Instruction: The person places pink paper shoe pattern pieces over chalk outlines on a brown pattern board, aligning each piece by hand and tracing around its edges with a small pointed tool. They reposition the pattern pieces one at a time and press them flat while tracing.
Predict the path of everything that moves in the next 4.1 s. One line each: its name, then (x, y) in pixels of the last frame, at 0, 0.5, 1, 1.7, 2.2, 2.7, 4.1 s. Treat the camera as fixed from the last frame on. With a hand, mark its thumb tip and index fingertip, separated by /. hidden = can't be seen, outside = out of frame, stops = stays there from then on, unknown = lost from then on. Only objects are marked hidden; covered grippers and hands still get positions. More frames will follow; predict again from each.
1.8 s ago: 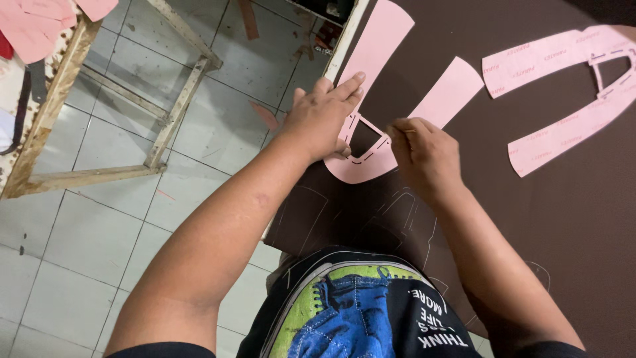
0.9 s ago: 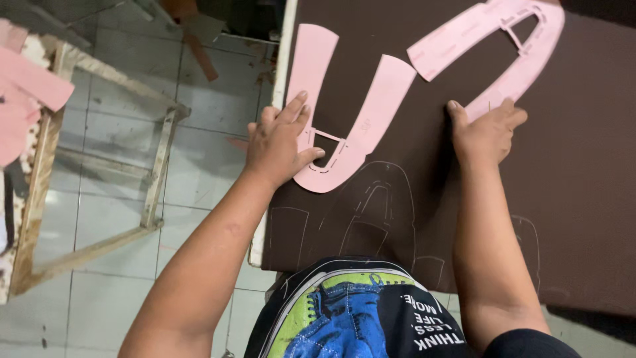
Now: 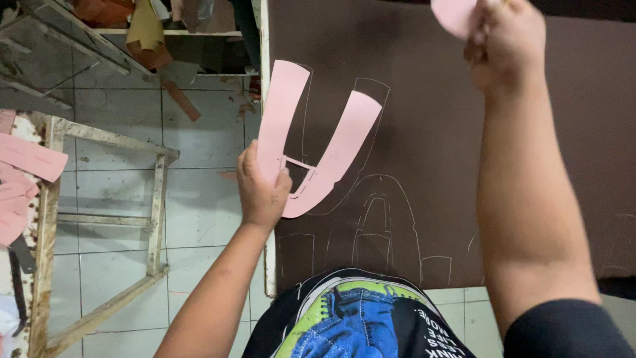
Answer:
pink U-shaped paper shoe pattern: (299, 163) (306, 166) (363, 76) (374, 71) (371, 74) stops
left hand: (282, 173)/(251, 142) (262, 175)/(264, 174) (315, 160)/(305, 121) (302, 152)/(302, 133) (291, 151)/(298, 141) (303, 152)/(298, 141) (300, 153)/(298, 144)
right hand: outside (391, 153)/(369, 181) (406, 126)/(404, 123) (408, 135)/(413, 122) (409, 136)/(414, 131) stops

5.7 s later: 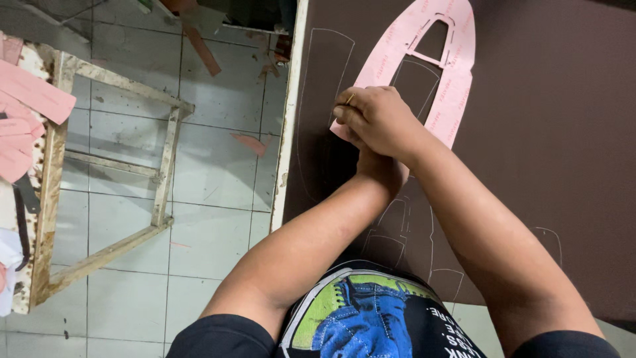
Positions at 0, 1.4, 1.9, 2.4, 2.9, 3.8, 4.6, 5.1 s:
thin gold tracing pen: (349, 100) hidden (465, 111) (454, 178) (417, 170) hidden (458, 66) hidden
left hand: (402, 150)/(388, 119) (414, 153)/(420, 112) (411, 152)/(415, 108) (405, 149)/(411, 105) (405, 148)/(412, 106) (410, 163)/(389, 95) (409, 161)/(418, 115) (409, 164)/(422, 117)

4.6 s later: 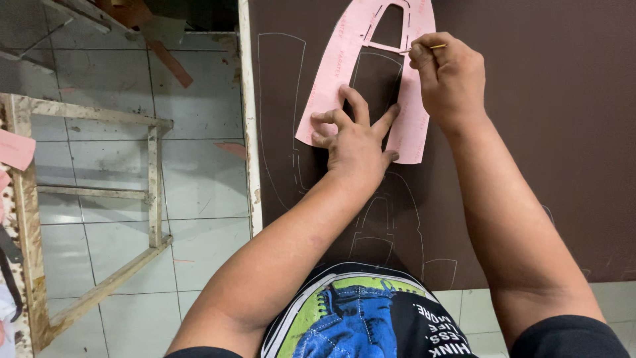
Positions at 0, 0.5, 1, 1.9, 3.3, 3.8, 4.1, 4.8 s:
thin gold tracing pen: (425, 49) hidden hidden (391, 38) (348, 147) (373, 114) (389, 92) (433, 32)
left hand: (391, 154)/(395, 104) (392, 156)/(398, 105) (393, 155)/(396, 105) (389, 156)/(394, 107) (313, 109)/(328, 89) (315, 120)/(326, 91) (326, 96)/(334, 87) (345, 91)/(390, 38)

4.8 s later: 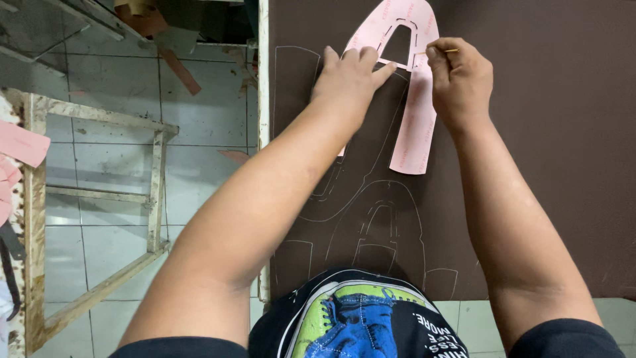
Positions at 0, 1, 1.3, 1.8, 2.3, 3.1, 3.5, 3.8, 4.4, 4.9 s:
pink U-shaped paper shoe pattern: (395, 64) (396, 67) (396, 68) (397, 70) (399, 71) (389, 66) (382, 63) (377, 63) (392, 66) (390, 64)
thin gold tracing pen: (437, 52) (438, 33) (439, 22) (430, 13) (427, 4) (391, 41) (384, 52) (377, 53) (444, 66) (439, 61)
left hand: (352, 103)/(396, 56) (353, 112)/(394, 61) (359, 111)/(394, 61) (353, 115)/(394, 63) (358, 112)/(395, 63) (356, 90)/(367, 71) (354, 87)/(365, 70) (357, 85)/(363, 73) (343, 99)/(381, 58) (341, 97)/(378, 59)
right hand: (425, 31)/(427, 32) (425, 18)/(424, 18) (429, 5)/(426, 8) outside outside (391, 15)/(391, 18) (380, 39)/(383, 40) (379, 39)/(379, 36) (442, 48)/(437, 49) (447, 43)/(440, 42)

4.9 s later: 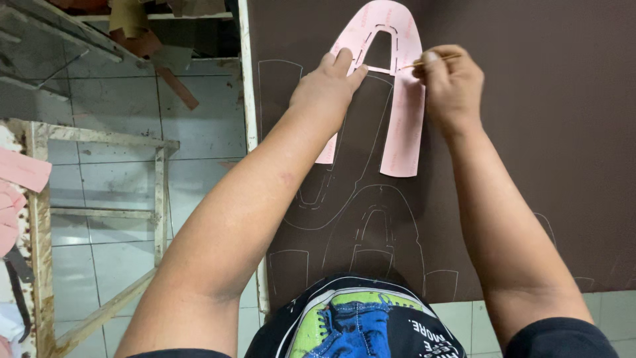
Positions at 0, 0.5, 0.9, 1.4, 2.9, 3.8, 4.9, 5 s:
pink U-shaped paper shoe pattern: (378, 69) (372, 64) (367, 60) (325, 53) (437, 186) stops
thin gold tracing pen: (425, 63) (431, 81) (415, 156) (453, 221) (490, 187) (507, 180) stops
left hand: (331, 104)/(366, 65) (314, 117)/(322, 73) (335, 143)/(299, 93) (308, 131)/(280, 111) (398, 198)/(395, 163) (388, 193)/(394, 163) (394, 196)/(394, 164) (393, 196)/(393, 164)
right hand: (431, 44)/(425, 44) (405, 84)/(412, 80) (395, 163)/(409, 136) (443, 229)/(436, 211) (468, 199)/(484, 178) (482, 182)/(483, 181) stops

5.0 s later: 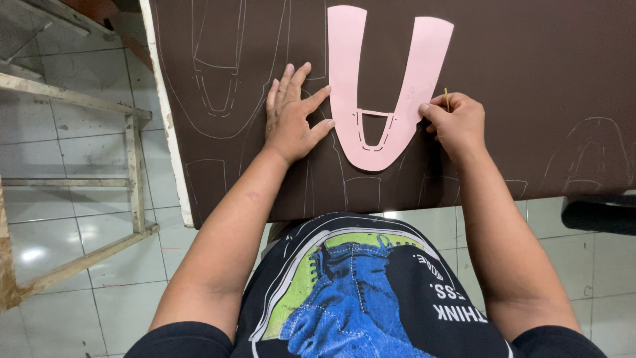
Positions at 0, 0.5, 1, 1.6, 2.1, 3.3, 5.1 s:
pink U-shaped paper shoe pattern: (376, 113) (374, 113) (374, 113) (375, 115) (374, 116) (374, 115) (370, 130)
left hand: (333, 123)/(330, 90) (332, 124)/(329, 91) (332, 125)/(329, 92) (332, 126)/(330, 93) (332, 126)/(330, 95) (333, 128)/(328, 92) outside
right hand: (424, 107)/(428, 108) (424, 107)/(429, 108) (423, 107)/(428, 108) (422, 109)/(428, 110) (422, 110)/(428, 111) (422, 108)/(428, 110) (437, 172)/(432, 170)

